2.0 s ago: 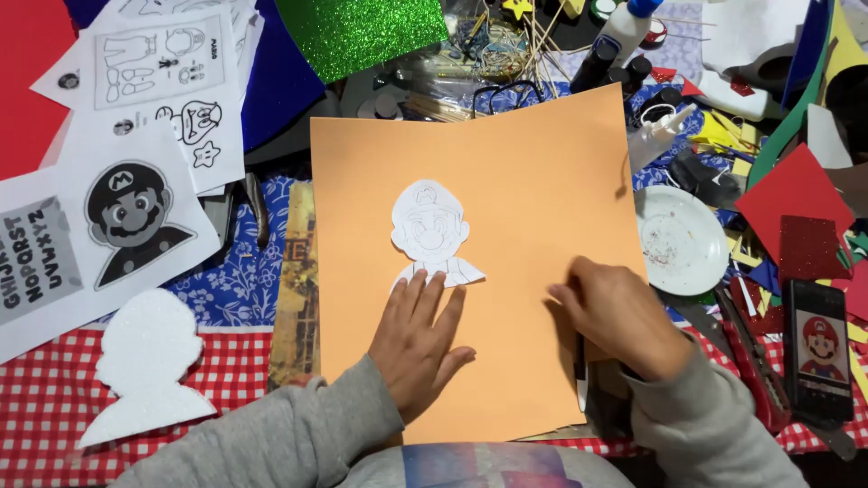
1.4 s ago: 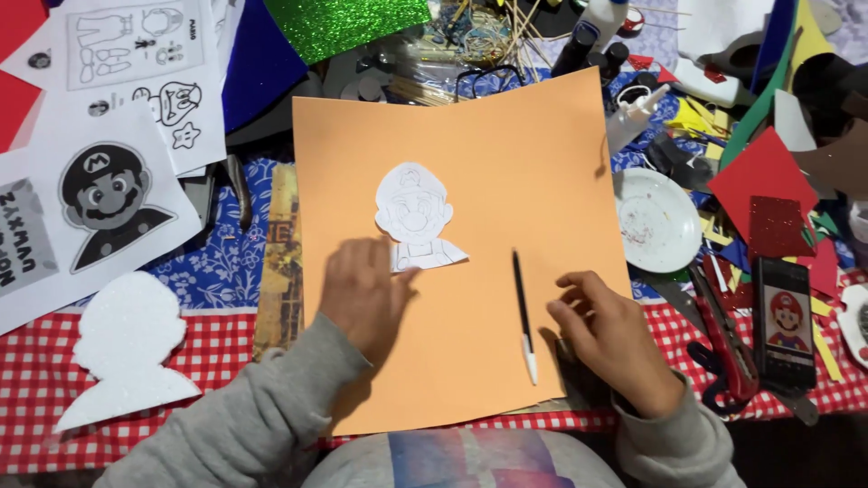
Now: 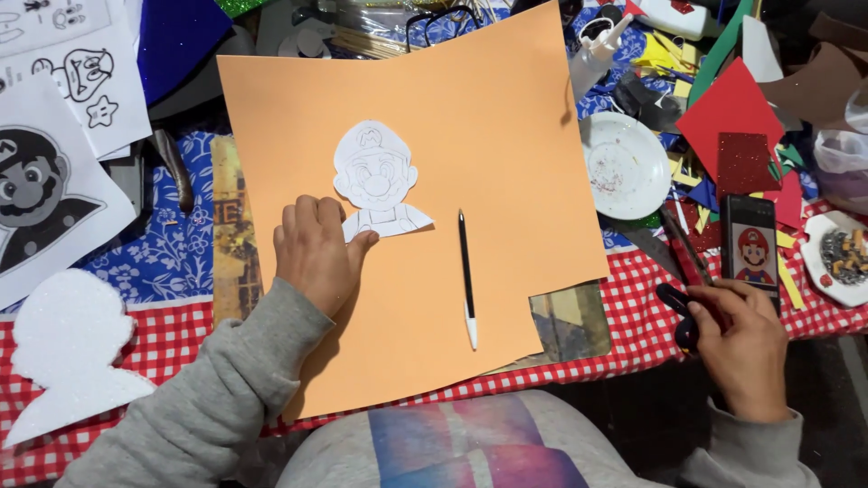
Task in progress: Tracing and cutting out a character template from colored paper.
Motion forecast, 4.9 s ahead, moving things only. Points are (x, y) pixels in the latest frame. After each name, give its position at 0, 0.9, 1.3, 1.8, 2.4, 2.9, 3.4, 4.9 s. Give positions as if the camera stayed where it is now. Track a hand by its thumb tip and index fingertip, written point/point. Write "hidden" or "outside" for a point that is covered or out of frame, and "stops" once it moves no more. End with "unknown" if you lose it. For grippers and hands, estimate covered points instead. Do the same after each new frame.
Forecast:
orange craft sheet: (407, 217) (407, 217) (414, 219) (390, 225) (429, 234) (437, 223) stops
paper Mario head template: (374, 167) (374, 167) (374, 167) (374, 167) (395, 179) (417, 168) (466, 166) (447, 194)
black-handled scissors: hidden hidden hidden (529, 191) (597, 238) (645, 271) (580, 349) (464, 285)
left hand: (371, 240)/(337, 218) (371, 237)/(338, 215) (371, 240)/(340, 218) (367, 243)/(345, 218) (372, 232)/(354, 223) (383, 241)/(367, 214) (420, 253)/(407, 232) (385, 242)/(354, 196)
right hand: (694, 305)/(696, 293) (740, 308)/(737, 303) (578, 243)/(590, 232) (523, 254)/(513, 237) (554, 266)/(551, 221) (643, 306)/(655, 265) (602, 385)/(577, 332) (483, 332)/(455, 292)

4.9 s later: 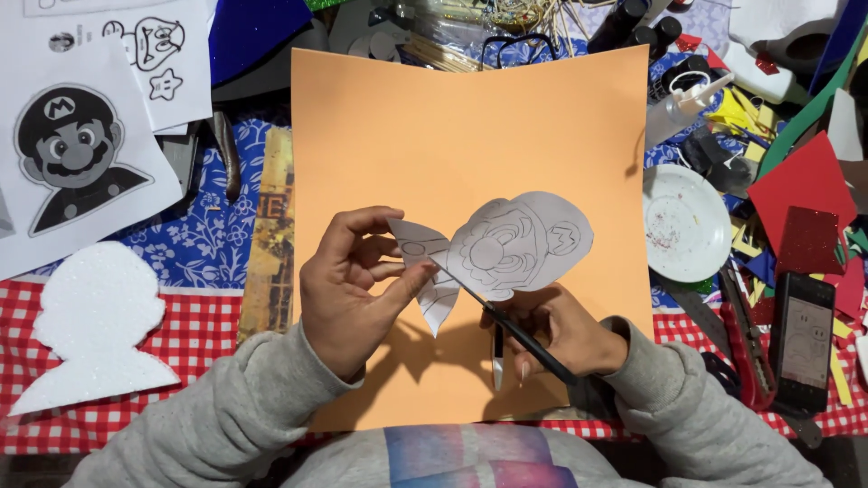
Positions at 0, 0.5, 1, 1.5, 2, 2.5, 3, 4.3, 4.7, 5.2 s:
paper Mario head template: (518, 245) (505, 238) (500, 239) (503, 239) (508, 238) (499, 238) (493, 236) (484, 241) (473, 238) (478, 235)
black-handled scissors: (499, 319) (497, 315) (496, 315) (494, 315) (494, 314) (491, 314) (489, 312) (483, 315) (478, 311) (477, 311)
left hand: (427, 268)/(402, 215) (429, 268)/(397, 216) (426, 269)/(400, 221) (425, 271)/(402, 220) (424, 277)/(403, 220) (429, 274)/(402, 216) (427, 273)/(394, 212) (435, 287)/(379, 203) (433, 287)/(378, 205) (439, 293)/(391, 219)
right hand: (513, 374)/(486, 322) (506, 372)/(482, 325) (506, 366)/(483, 325) (506, 370)/(483, 326) (505, 366)/(484, 328) (506, 368)/(482, 329) (504, 370)/(479, 331) (508, 374)/(480, 350) (501, 375)/(484, 355) (510, 375)/(473, 358)

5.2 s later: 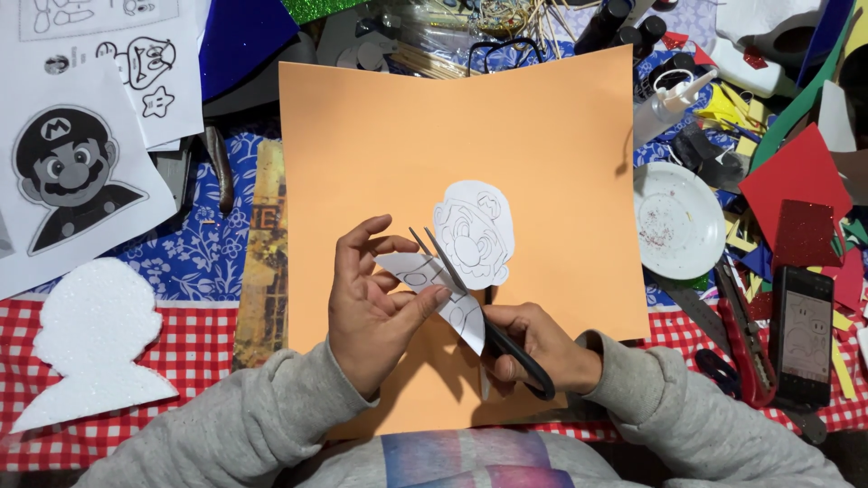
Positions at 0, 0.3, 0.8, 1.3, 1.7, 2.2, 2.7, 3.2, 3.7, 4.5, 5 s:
paper Mario head template: (473, 235) (471, 236) (471, 237) (473, 236) (469, 234) (461, 235) (452, 236) (456, 236) (459, 236) (450, 231) (450, 231)
paper shoulders template piece: hidden hidden hidden hidden hidden hidden hidden hidden hidden (257, 232) (225, 240)
black-handled scissors: (475, 309) (474, 309) (474, 311) (473, 312) (471, 310) (470, 311) (469, 312) (469, 311) (470, 312) (556, 226) (563, 207)
left hand: (437, 293)/(388, 221) (437, 294)/(392, 222) (436, 295)/(395, 224) (438, 298)/(400, 230) (438, 299)/(403, 233) (440, 301)/(403, 231) (439, 302)/(404, 228) (438, 300)/(406, 228) (437, 300)/(406, 229) (257, 224)/(214, 185) (316, 243)/(312, 205)
right hand: (508, 372)/(473, 357) (502, 373)/(469, 352) (496, 372)/(465, 347) (491, 371)/(460, 343) (490, 372)/(464, 349) (487, 373)/(461, 347) (485, 370)/(462, 346) (482, 366)/(462, 347) (483, 367)/(466, 348) (546, 266)/(565, 231) (566, 246)/(590, 212)

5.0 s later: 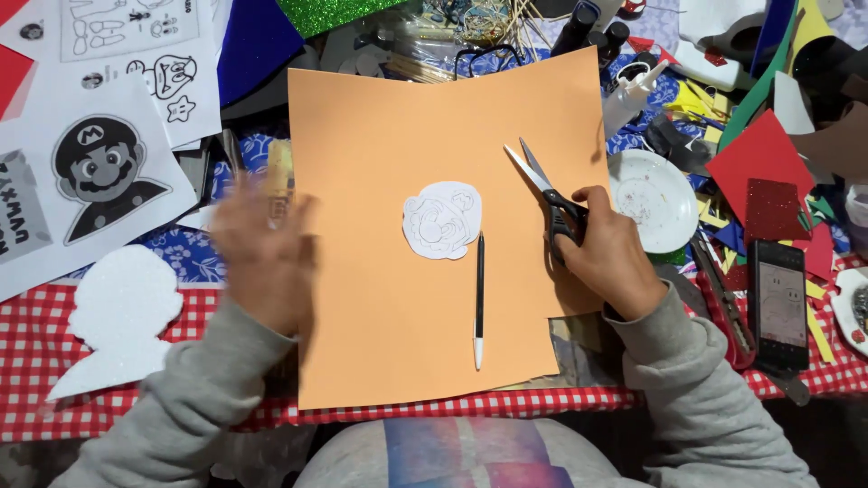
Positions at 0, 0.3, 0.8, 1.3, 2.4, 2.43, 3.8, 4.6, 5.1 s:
orange craft sheet: (450, 233) (450, 233) (451, 238) (452, 241) (438, 223) (440, 223) (434, 212) stops
paper Mario head template: (442, 220) (442, 220) (442, 220) (435, 227) (399, 293) (400, 297) (375, 300) (354, 291) (353, 301)
left hand: (313, 238)/(308, 201) (441, 326)/(439, 262) (387, 394)/(395, 365) (374, 395)/(384, 373) (365, 381)/(372, 353) (364, 381)/(371, 353) (393, 350)/(388, 322) (368, 346)/(365, 323) (365, 346)/(364, 320)
right hand: (557, 236)/(579, 202) (560, 241)/(577, 216) (478, 226)/(495, 192) (458, 216)/(478, 191) (407, 271)/(409, 247) (406, 275)/(407, 251) (385, 289)/(387, 256) (368, 282)/(368, 244) (462, 272)/(457, 272)

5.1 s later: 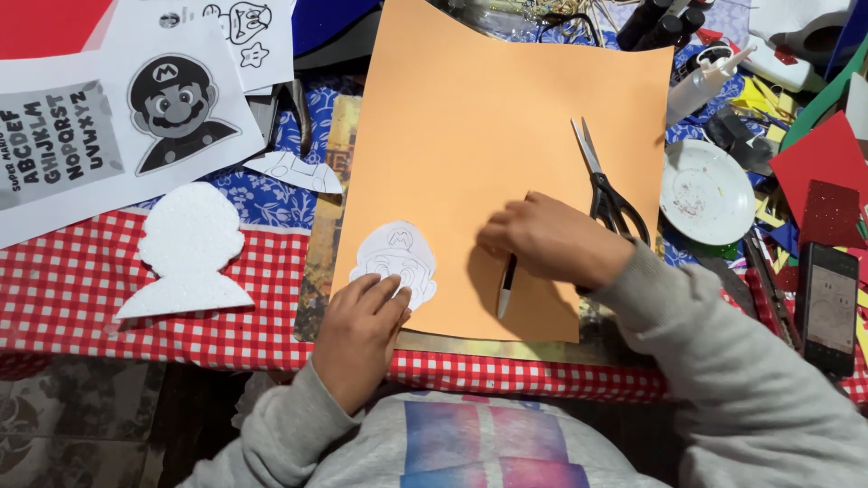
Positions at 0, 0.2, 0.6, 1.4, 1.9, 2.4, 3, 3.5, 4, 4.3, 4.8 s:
black pen with white cap: (513, 260) (518, 257) (541, 222) (558, 208) (582, 36) (570, 38) (410, 208) (442, 199) (436, 199) stops
left hand: (401, 313)/(403, 288) (403, 304)/(403, 286) (404, 312)/(419, 259) (406, 308)/(420, 253) (408, 309)/(422, 251) (410, 300)/(423, 248) (403, 319)/(417, 287) (401, 310)/(404, 271) (403, 310)/(401, 270) (425, 299)/(414, 288) (447, 296)/(422, 242)
right hand: (504, 252)/(498, 252) (523, 271)/(504, 259) (523, 249)/(517, 228) (528, 259)/(528, 220) (572, 51)/(577, 29) (577, 33)/(574, 29) (400, 258)/(403, 222) (418, 229)/(435, 218) (414, 234)/(427, 216) (417, 234)/(424, 213) (425, 228)/(426, 204)

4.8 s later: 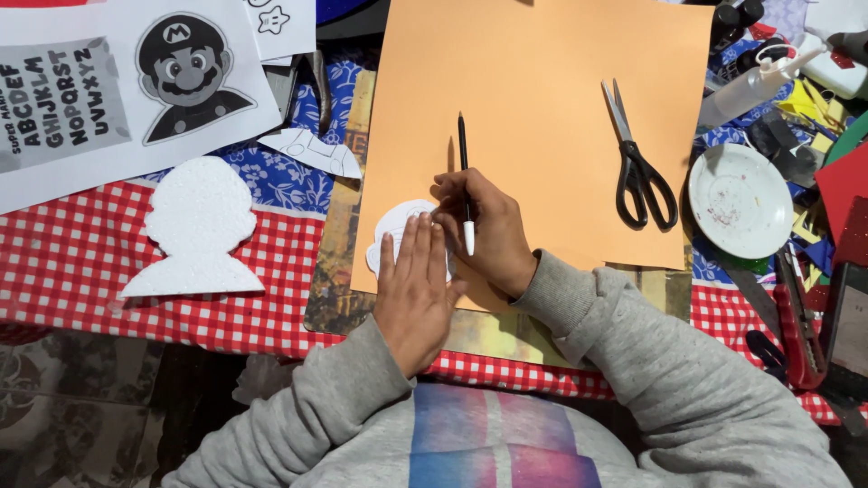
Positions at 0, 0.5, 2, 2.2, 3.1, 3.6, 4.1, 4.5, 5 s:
black pen with white cap: (465, 183) (465, 206) (426, 203) (432, 198) (427, 199) (437, 187) (449, 177) (457, 176) (466, 178)
left hand: (460, 282)/(436, 224) (482, 298)/(437, 227) (488, 310)/(436, 243) (489, 311)/(438, 241) (488, 311)/(436, 242) (486, 309)/(436, 240) (483, 306)/(433, 234) stops
right hand: (441, 211)/(443, 185) (414, 215)/(403, 204) (399, 228)/(396, 223) (401, 223)/(398, 219) (399, 226)/(394, 222) (404, 207)/(403, 204) (415, 194)/(414, 194) (424, 189)/(422, 189) (430, 188)/(430, 186)

